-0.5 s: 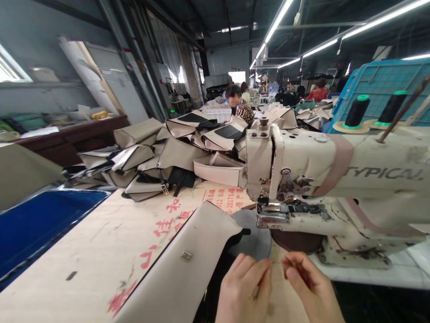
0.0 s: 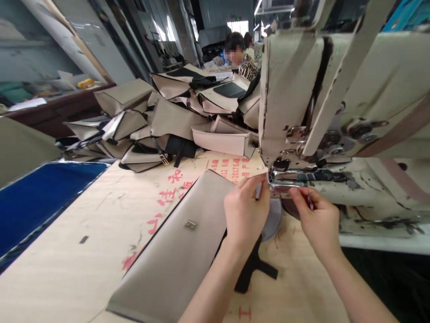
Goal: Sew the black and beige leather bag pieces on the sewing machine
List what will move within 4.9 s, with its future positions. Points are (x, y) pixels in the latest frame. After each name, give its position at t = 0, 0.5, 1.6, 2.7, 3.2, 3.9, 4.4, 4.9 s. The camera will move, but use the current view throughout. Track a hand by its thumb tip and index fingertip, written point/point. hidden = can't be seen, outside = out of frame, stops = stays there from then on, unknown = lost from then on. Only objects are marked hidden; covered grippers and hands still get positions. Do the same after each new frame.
pink thread snips: (311, 204) (313, 192) (291, 183) (290, 180) (293, 183) (289, 185) (296, 199) (297, 187)
left hand: (265, 187)/(268, 183) (266, 179)/(267, 176) (268, 176)/(267, 180) (261, 177)/(264, 181) (261, 176)/(264, 180) (263, 175)/(267, 180) (268, 200)/(280, 191) (261, 180)/(267, 179)
right hand: (295, 192)/(294, 194) (301, 179)/(296, 183) (278, 177)/(281, 177) (273, 176)/(280, 184) (279, 179)/(280, 179) (274, 178)/(278, 182) (280, 196)/(277, 200) (283, 178)/(288, 181)

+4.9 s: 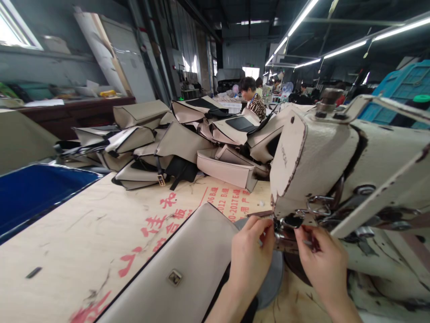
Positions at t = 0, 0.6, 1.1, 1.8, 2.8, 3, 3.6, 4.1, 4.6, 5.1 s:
pink thread snips: (312, 244) (309, 243) (309, 244) (310, 245) (308, 245) (306, 245) (289, 239) (328, 292) (339, 301) (317, 239)
left hand: (272, 229)/(278, 228) (270, 230)/(276, 230) (270, 229)/(275, 231) (271, 229)/(276, 230) (271, 230)/(276, 231) (272, 230)/(277, 230) (269, 227)/(274, 228) (281, 263)/(289, 257) (295, 292)/(305, 289) (266, 230)/(260, 230)
right hand: (298, 231)/(301, 234) (295, 230)/(302, 236) (295, 230)/(302, 236) (295, 232)/(302, 231) (295, 234)/(301, 229) (292, 233)/(297, 229) (287, 229)/(289, 230) (302, 276)/(303, 285) (309, 306)/(292, 278) (294, 230)/(292, 241)

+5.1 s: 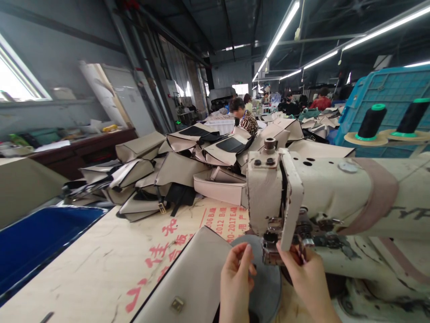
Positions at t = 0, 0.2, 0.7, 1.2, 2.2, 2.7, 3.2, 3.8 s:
pink thread snips: (302, 252) (299, 256) (291, 256) (282, 256) (269, 258) (269, 267) (268, 281) (321, 294)
left hand: (255, 249)/(253, 248) (258, 262)/(256, 261) (261, 267)/(261, 266) (261, 261)/(260, 259) (260, 271)/(261, 268) (255, 251)/(262, 262) (242, 242)/(245, 250) (237, 230)/(237, 236)
right hand: (281, 246)/(282, 256) (278, 247)/(278, 249) (274, 247)/(276, 261) (269, 249)/(275, 255) (266, 259)/(269, 255) unknown

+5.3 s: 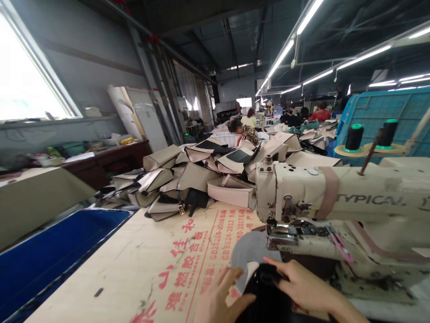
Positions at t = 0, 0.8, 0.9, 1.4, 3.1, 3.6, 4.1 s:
beige and black leather bag: (261, 298) (268, 279) (271, 278) (272, 273) (253, 257) (237, 266) (240, 261)
left hand: (253, 293)/(251, 271) (263, 272)/(265, 269) (265, 272)/(270, 271) (258, 279)/(275, 270) (263, 208)/(263, 211) (269, 256)/(264, 250) (269, 232)/(261, 240)
right hand: (275, 277)/(263, 260) (282, 284)/(279, 287) (282, 283)/(280, 287) (283, 278)/(275, 266) unknown

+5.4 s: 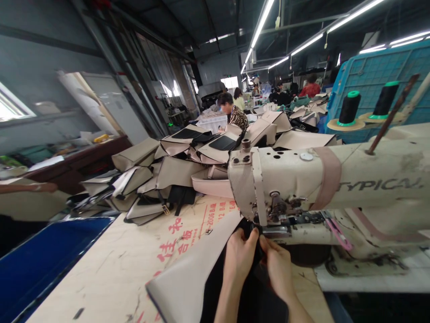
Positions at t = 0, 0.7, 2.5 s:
right hand: (260, 239)/(255, 238) (261, 239)/(255, 241) (329, 267)/(323, 267)

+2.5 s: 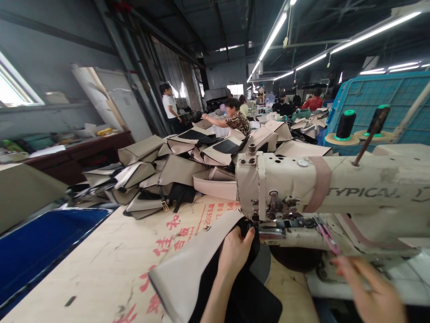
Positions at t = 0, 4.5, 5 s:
beige and black leather bag: (212, 274) (207, 253) (217, 250)
left hand: (251, 228)/(242, 243) (246, 229)/(243, 242) (248, 233)/(256, 218)

